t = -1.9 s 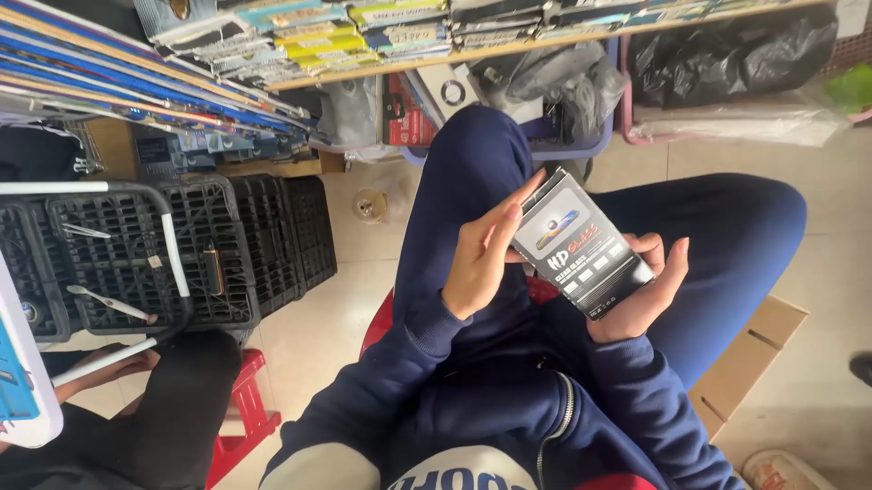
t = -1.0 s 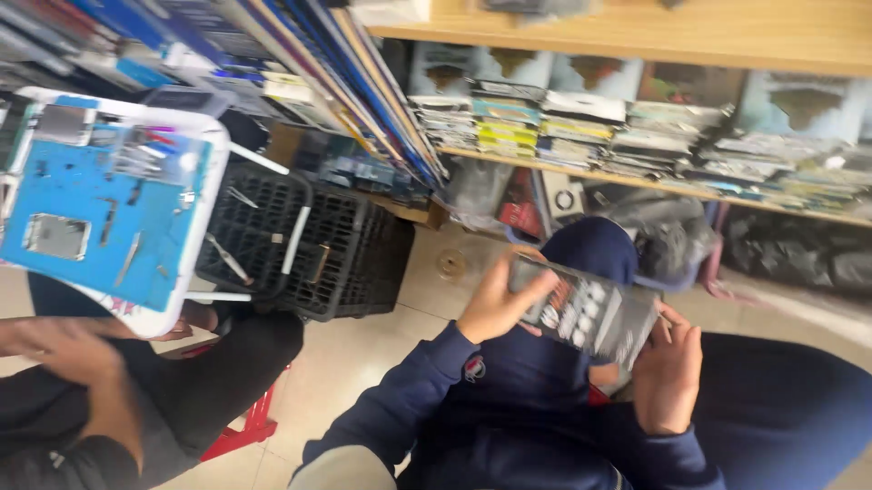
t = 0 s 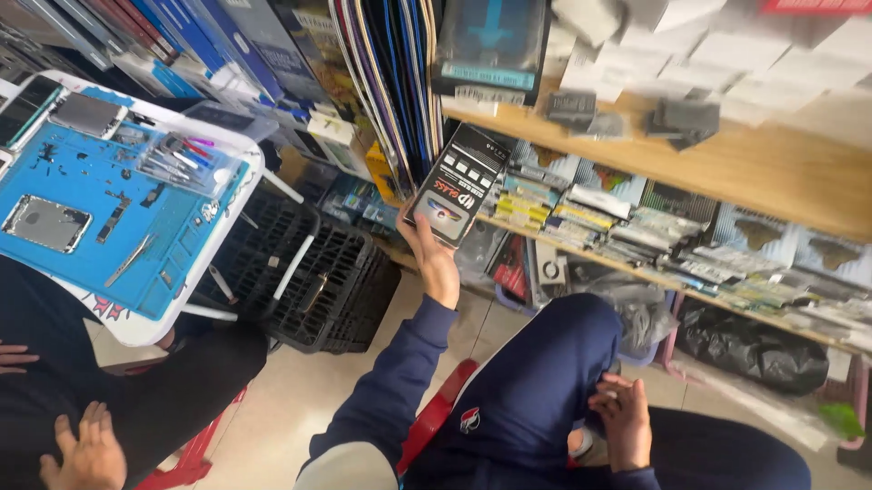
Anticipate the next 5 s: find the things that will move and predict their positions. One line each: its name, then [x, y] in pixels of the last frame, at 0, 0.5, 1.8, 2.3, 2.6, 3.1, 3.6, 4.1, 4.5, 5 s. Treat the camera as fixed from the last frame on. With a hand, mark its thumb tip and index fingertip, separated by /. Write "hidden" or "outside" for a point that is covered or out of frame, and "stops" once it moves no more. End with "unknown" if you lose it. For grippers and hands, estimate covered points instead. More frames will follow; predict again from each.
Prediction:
black HD Glass box: [458, 185] [478, 160] [484, 146] stops
blue and red cartoon box: hidden hidden hidden hidden hidden outside outside outside outside [756, 458]
left hand: [416, 218]/[408, 201] [444, 184]/[441, 159] [470, 227]/[468, 216] [605, 332]/[608, 313] [602, 335]/[609, 313] [597, 333]/[603, 312] [598, 333]/[605, 313] [597, 335]/[606, 314] [620, 344]/[621, 326] [633, 402]/[648, 409]

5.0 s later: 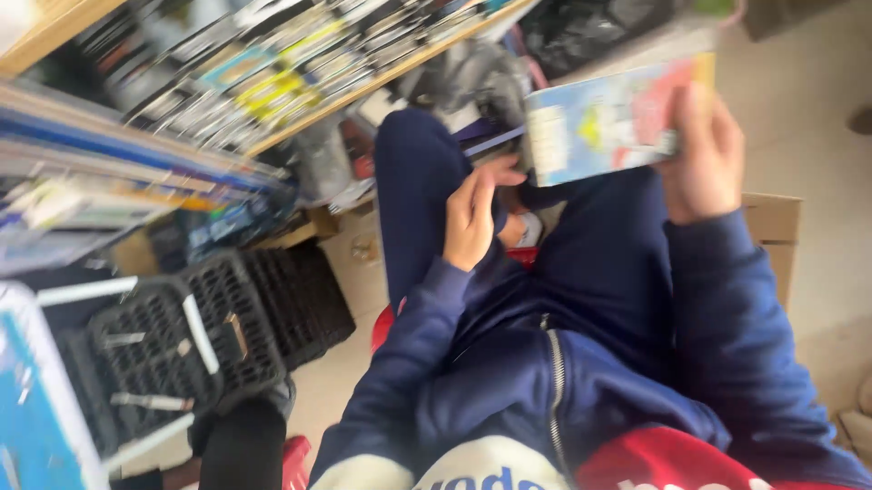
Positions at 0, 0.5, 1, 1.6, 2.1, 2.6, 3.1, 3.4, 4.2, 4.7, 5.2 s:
blue and red cartoon box: [620, 120] [546, 159] [549, 159] [539, 165] [523, 168] [517, 198] [588, 260] outside [719, 298] [704, 299] [719, 326]
stack of white sleeves: hidden hidden hidden hidden hidden hidden [494, 157] [517, 170] [550, 255] [526, 229] [499, 220]
left hand: [488, 175]/[513, 168] [485, 171]/[486, 161] [486, 168]/[479, 157] [486, 168]/[483, 172] [453, 161]/[454, 141] [489, 172]/[519, 168] [475, 159]/[475, 146] [462, 179]/[452, 153] [560, 236]/[563, 223] [533, 208]/[530, 200] [507, 208]/[495, 180]
right hand: [696, 92]/[673, 118] [606, 116]/[595, 107] [607, 117]/[606, 100] [600, 119]/[602, 100] [583, 128]/[596, 102] [510, 225]/[576, 133] [659, 170]/[730, 106] outside [681, 320]/[687, 301] [719, 296]/[711, 296] [797, 208]/[775, 224]

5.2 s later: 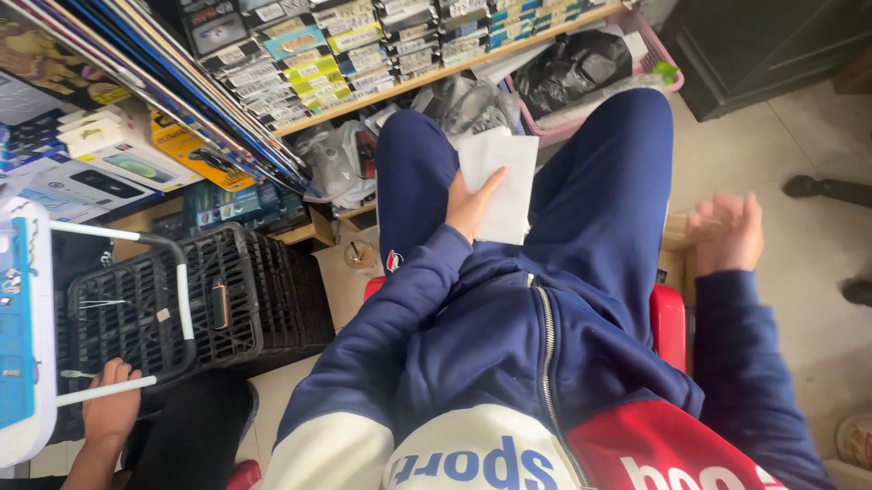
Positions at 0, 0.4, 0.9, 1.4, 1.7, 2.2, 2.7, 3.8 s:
blue and red cartoon box: [694, 324] [711, 319] stops
stack of white sleeves: [496, 186] [503, 189] [514, 184] [516, 193] [518, 194] [524, 188] [516, 191] [504, 196]
left hand: [504, 168]/[494, 157] [500, 156]/[489, 155] [503, 159]/[504, 160] [525, 176]/[519, 176] [530, 178]/[522, 184] [530, 182]/[523, 188] [526, 175]/[521, 180] [526, 159]/[518, 169]
right hand: [738, 198]/[723, 213] [534, 150]/[538, 148] [559, 132]/[559, 129] [540, 145]/[541, 154] [546, 142]/[544, 156] [570, 129]/[567, 136] [537, 149]/[538, 149] [535, 152]/[534, 150]

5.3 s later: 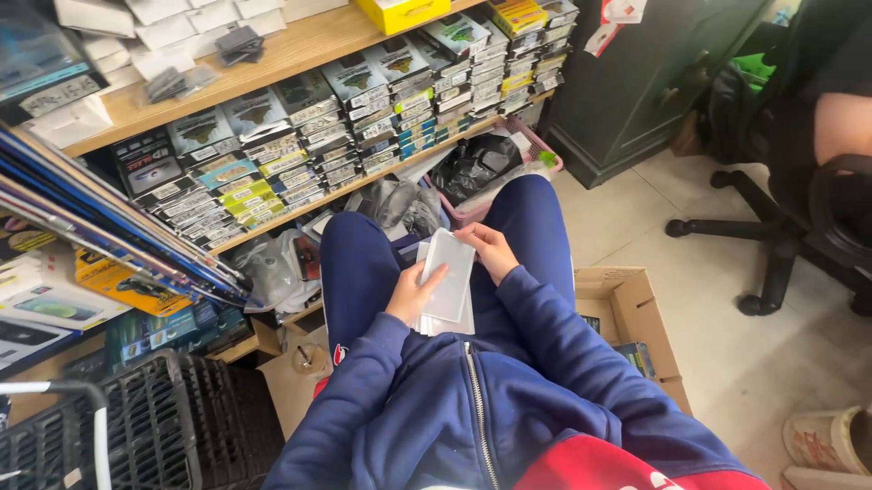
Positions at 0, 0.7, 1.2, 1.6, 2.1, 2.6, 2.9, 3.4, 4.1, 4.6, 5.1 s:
screen protector with dark red backing: [451, 265] [497, 203] [462, 232] [445, 224] [448, 227] [454, 231] [452, 227] [455, 227] [448, 226] stops
left hand: [450, 267]/[450, 269] [444, 257]/[442, 272] [445, 253]/[443, 273] [427, 250]/[430, 267] [430, 250]/[434, 263] [435, 250]/[440, 263] [433, 249]/[437, 261] [431, 252]/[436, 254] [427, 253]/[430, 260] stops
right hand: [458, 233]/[456, 238] [515, 200]/[510, 202] [475, 217]/[484, 207] [442, 257]/[426, 241] [448, 241]/[444, 216] [456, 228]/[462, 202] [441, 243]/[431, 227] [443, 249]/[431, 234] [452, 222]/[462, 197] stops

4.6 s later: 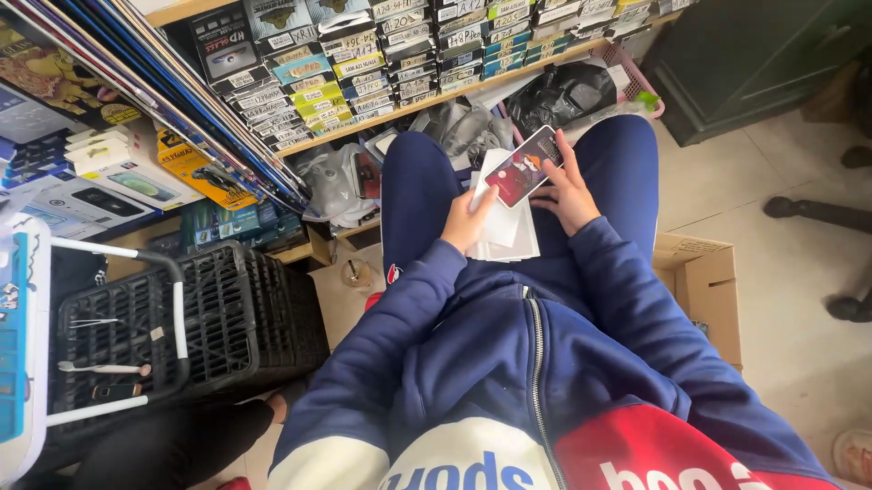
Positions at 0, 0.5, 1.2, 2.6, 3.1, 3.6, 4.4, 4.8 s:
screen protector with dark red backing: [526, 166] [528, 163] [506, 151] [524, 163] stops
left hand: [501, 185]/[501, 202] [501, 183]/[500, 201] [483, 177]/[486, 192] [500, 184]/[498, 199] [497, 184]/[497, 199] [506, 183]/[497, 192] [498, 182]/[499, 200] [498, 182]/[499, 197]
right hand: [540, 165]/[548, 135] [540, 164]/[551, 135] [501, 202]/[489, 181] [501, 198]/[491, 173] [502, 205]/[489, 176] [504, 196]/[497, 167] [526, 175]/[528, 147] [537, 165]/[543, 139]

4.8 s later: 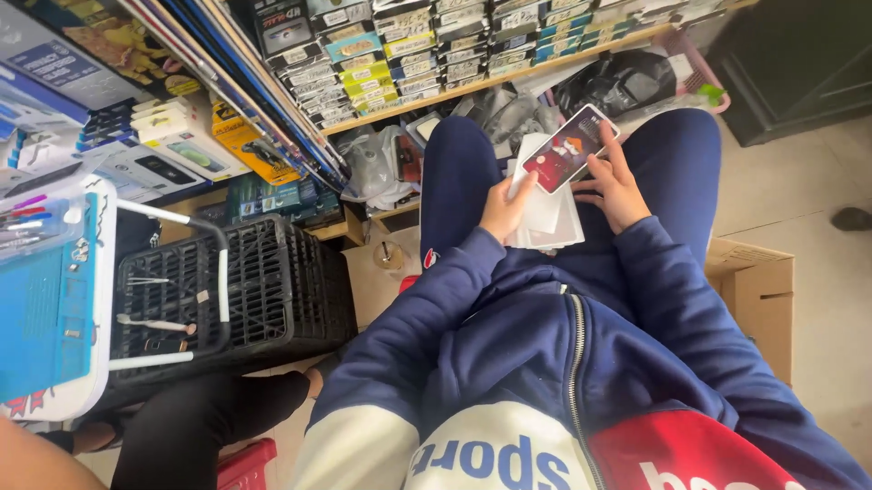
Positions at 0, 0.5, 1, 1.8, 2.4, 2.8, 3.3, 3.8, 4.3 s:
screen protector with dark red backing: [571, 148] [575, 151] [579, 153] [578, 151] [574, 148] [562, 141] [556, 137] [580, 153] [581, 156]
right hand: [585, 155]/[593, 128] [598, 150]/[609, 122] [584, 154]/[595, 125] [554, 184]/[553, 150] [552, 187]/[547, 157] [554, 184]/[551, 150] [555, 182]/[546, 159] [592, 152]/[611, 117] [598, 147]/[617, 113]

